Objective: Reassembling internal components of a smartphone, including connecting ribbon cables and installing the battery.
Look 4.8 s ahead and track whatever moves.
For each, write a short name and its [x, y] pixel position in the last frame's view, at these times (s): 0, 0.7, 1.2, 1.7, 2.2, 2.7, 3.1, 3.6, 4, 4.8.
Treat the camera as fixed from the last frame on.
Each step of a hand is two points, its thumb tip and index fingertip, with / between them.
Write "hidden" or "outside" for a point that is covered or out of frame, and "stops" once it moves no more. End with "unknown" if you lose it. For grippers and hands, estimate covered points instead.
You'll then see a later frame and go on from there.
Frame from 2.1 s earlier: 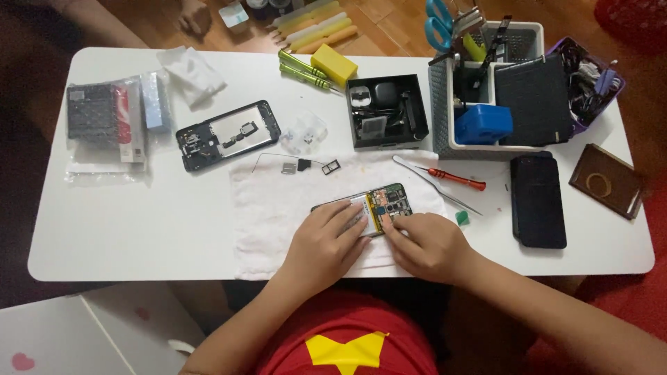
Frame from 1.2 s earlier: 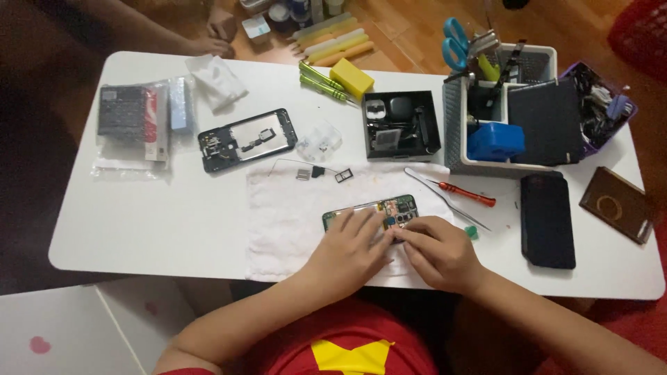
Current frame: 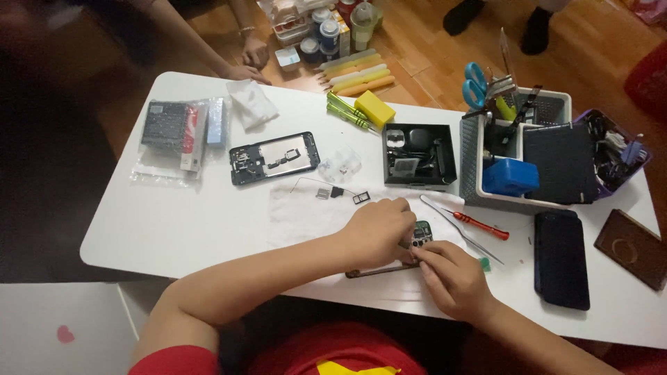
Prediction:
opened smartphone with battery: [401, 250] [415, 256] [389, 256] [389, 256] [390, 256] [391, 261] [391, 261] [391, 256] [389, 250] [389, 251]
left hand: [412, 260]/[401, 241] [421, 250]/[421, 219] [415, 264]/[428, 214] [415, 262]/[427, 217] [416, 265]/[428, 216] [417, 259]/[427, 223] [411, 263]/[426, 219] [416, 265]/[431, 217] [414, 256]/[435, 216] [395, 247]/[432, 217]
right hand: [425, 264]/[415, 249] [433, 242]/[428, 255] [433, 247]/[432, 259] [430, 245]/[430, 259] [429, 246]/[429, 258] [429, 246]/[429, 259] [431, 241]/[429, 256] [433, 237]/[430, 255] [429, 242]/[424, 248] [413, 271]/[411, 263]

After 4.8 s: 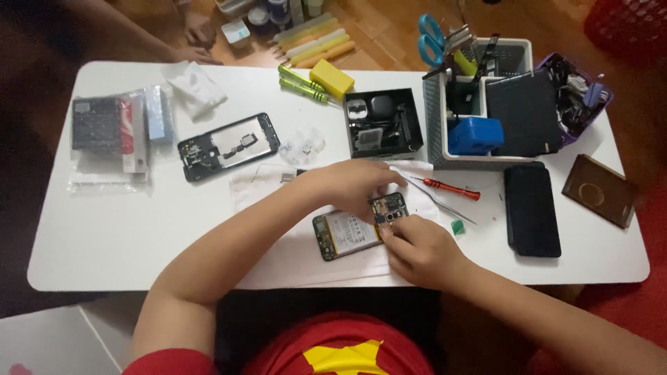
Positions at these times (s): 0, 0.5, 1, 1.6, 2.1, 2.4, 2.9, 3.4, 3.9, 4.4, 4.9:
small black speaker module: [242, 145] [242, 145] [242, 145] [242, 145] [242, 145] [242, 145] [242, 145] [252, 145] [285, 206] [320, 230] [321, 235]
left hand: [367, 222]/[401, 187] [379, 211]/[402, 186] [374, 223]/[403, 187] [361, 232]/[403, 186] [359, 229]/[401, 188] [360, 232]/[403, 188] [313, 195]/[355, 169] [248, 151]/[245, 144] [288, 194]/[291, 178] [325, 224]/[321, 207] [329, 263]/[322, 217]

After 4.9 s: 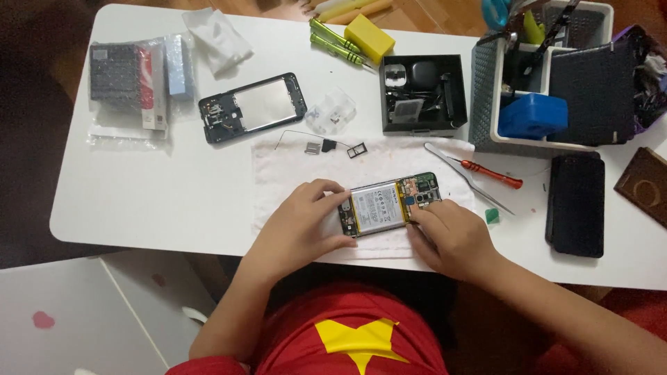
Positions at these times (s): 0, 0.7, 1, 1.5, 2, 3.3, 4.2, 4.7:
opened smartphone with battery: [389, 205] [389, 202] [387, 202] [388, 200] [389, 201] [386, 202] [367, 204] [366, 203]
small black speaker module: [346, 214] [346, 212] [343, 211] [342, 213] [343, 212] [330, 206] stops
left hand: [353, 243]/[349, 194] [350, 239]/[345, 194] [353, 233]/[344, 195] [336, 206]/[342, 193] [342, 200]/[340, 195] [365, 247]/[351, 178] [339, 245]/[338, 170] [334, 232]/[329, 181]
right hand: [413, 226]/[413, 217] [368, 248]/[364, 207] [355, 232]/[362, 205] [352, 227]/[347, 216] [350, 232]/[352, 229] [376, 220]/[386, 221] [385, 215]/[383, 176] [379, 212]/[376, 183]

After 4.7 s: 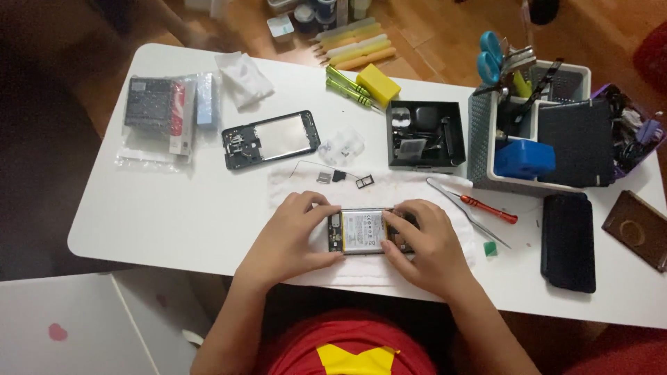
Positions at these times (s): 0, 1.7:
left hand: [342, 258]/[339, 209] [348, 170]/[352, 154]

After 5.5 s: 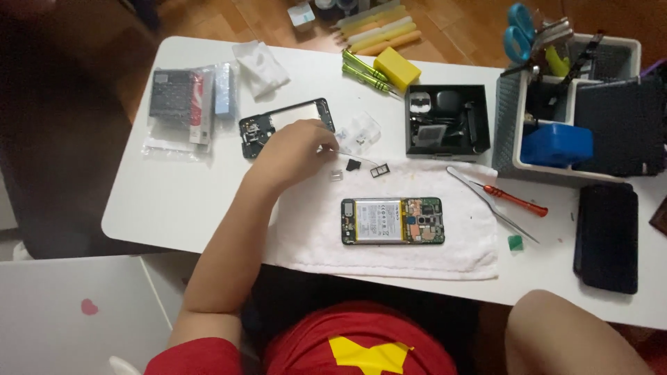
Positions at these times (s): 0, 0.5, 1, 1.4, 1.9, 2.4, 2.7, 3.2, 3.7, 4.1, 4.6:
thin antenna cable: [349, 155] [354, 155] [354, 158] [371, 165] [354, 170] [356, 170] [363, 158] [367, 147] [370, 154] [354, 178] [358, 180]
left hand: [328, 156]/[337, 151] [329, 156]/[334, 153] [330, 154]/[336, 152] [359, 173]/[356, 172] [318, 131]/[315, 111] [292, 145]/[288, 102] [291, 119]/[286, 109] [347, 140]/[356, 134] [339, 178]/[343, 165] [325, 200]/[330, 188] [324, 212]/[332, 184]

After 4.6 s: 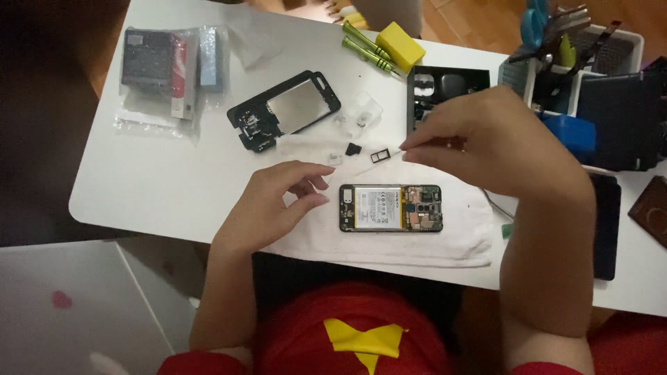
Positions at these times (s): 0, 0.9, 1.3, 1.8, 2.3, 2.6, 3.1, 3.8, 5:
small black speaker module: [347, 202] [302, 198] [299, 182] stops
thin antenna cable: [367, 169] [445, 240] [403, 214] [384, 195] [383, 203] [374, 223] [376, 222] [380, 225] [389, 228]
left hand: [325, 200]/[334, 171] [315, 224]/[321, 165] [356, 233]/[372, 204] [350, 209]/[354, 200] [347, 203]/[350, 196] [341, 216]/[347, 216] [347, 217]/[346, 219] [352, 224]/[351, 222] [347, 226]/[348, 228]
right hand: [406, 159]/[406, 152] [499, 241]/[495, 232] [453, 219]/[451, 212] [423, 194]/[423, 181] [428, 191]/[421, 175] [420, 231]/[398, 222] [387, 256]/[386, 252] [386, 244]/[389, 197] [428, 219]/[424, 216]

